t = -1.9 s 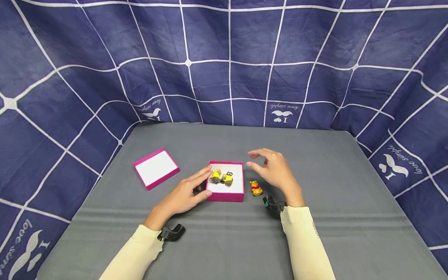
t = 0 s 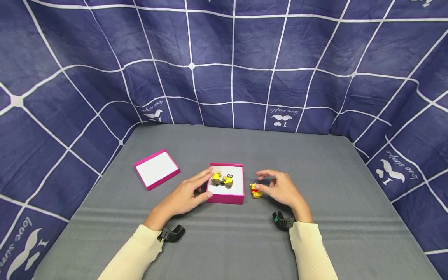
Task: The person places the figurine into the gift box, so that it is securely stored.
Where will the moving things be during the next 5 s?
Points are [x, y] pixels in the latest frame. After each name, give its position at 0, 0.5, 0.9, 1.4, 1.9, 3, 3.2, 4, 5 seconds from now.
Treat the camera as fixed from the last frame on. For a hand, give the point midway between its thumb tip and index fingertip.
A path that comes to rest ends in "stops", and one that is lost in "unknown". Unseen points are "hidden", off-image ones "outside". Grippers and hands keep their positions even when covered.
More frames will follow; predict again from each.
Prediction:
right hand: [254, 183] [252, 190] [252, 193] [251, 194] [251, 195] [252, 195] [252, 194] [254, 191] [255, 187]

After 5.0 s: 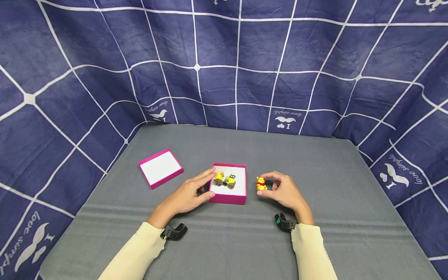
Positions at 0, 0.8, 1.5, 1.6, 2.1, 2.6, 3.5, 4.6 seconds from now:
yellow Winnie the Pooh figurine with red shirt: [261, 184] [261, 180] [255, 175] [254, 175] [250, 172] [244, 171] [233, 171] [227, 176]
right hand: [257, 188] [257, 183] [251, 178] [250, 178] [246, 174] [239, 173] [229, 173] [223, 178]

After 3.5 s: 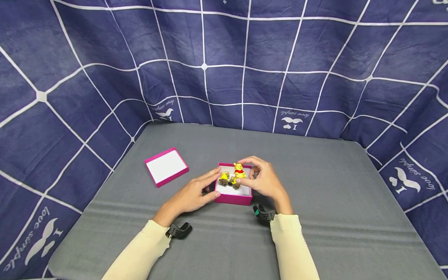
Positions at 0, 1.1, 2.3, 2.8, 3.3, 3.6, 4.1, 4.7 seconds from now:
yellow Winnie the Pooh figurine with red shirt: [239, 172] [233, 176] [228, 182] [228, 184] stops
right hand: [235, 174] [229, 179] [223, 185] stops

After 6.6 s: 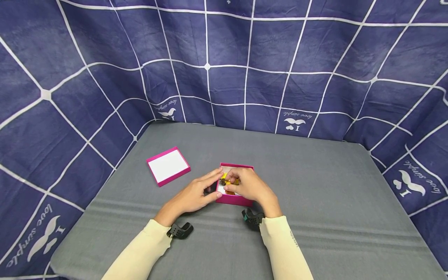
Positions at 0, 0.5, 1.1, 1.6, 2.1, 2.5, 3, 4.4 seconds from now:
pink gift box lid with white interior: [168, 166] [168, 166] [168, 166] [168, 166] [168, 166] [167, 166] [168, 166] [161, 152]
left hand: [220, 186] [219, 185] [196, 165] [158, 148] [149, 152] [147, 159] [148, 161] [139, 146]
right hand: [223, 187] [221, 180] [205, 161] [178, 154] [166, 160] [175, 162] [182, 170] [175, 160]

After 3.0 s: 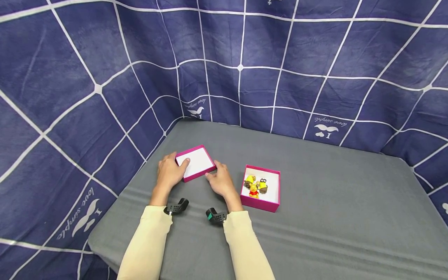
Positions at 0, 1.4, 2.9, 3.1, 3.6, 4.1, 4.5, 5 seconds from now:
pink gift box lid with white interior: [195, 163] [190, 149] [259, 136] [262, 137] [265, 141] [264, 146] [264, 151] [267, 163]
left hand: [176, 156] [171, 141] [232, 134] [237, 136] [241, 144] [242, 151] [242, 158] [245, 169]
right hand: [208, 168] [203, 158] [276, 143] [280, 144] [286, 149] [282, 153] [281, 156] [286, 167]

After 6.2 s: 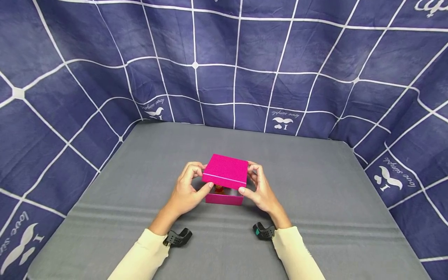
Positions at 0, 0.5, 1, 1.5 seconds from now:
left hand: [202, 182] [203, 188] [204, 189] [207, 192]

